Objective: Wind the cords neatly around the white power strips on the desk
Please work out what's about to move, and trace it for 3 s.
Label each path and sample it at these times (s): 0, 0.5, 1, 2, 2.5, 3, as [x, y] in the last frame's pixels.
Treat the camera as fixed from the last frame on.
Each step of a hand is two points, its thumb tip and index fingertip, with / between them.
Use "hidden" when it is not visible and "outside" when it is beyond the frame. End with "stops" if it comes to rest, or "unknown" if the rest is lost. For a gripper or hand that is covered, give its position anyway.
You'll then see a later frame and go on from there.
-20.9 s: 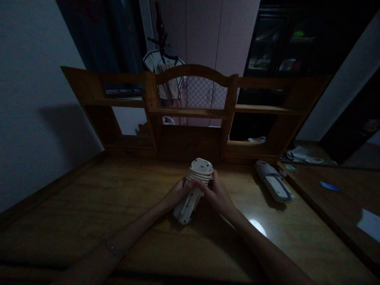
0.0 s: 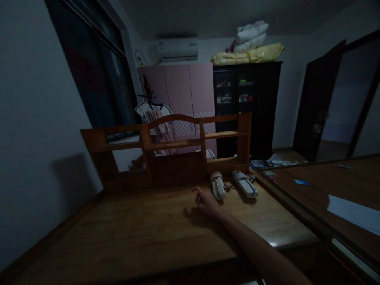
right hand: [198, 200]/[193, 191] [197, 194]/[199, 194] [198, 190]/[203, 203] [195, 191]/[201, 199] [195, 191]/[196, 192] [199, 189]/[195, 180]

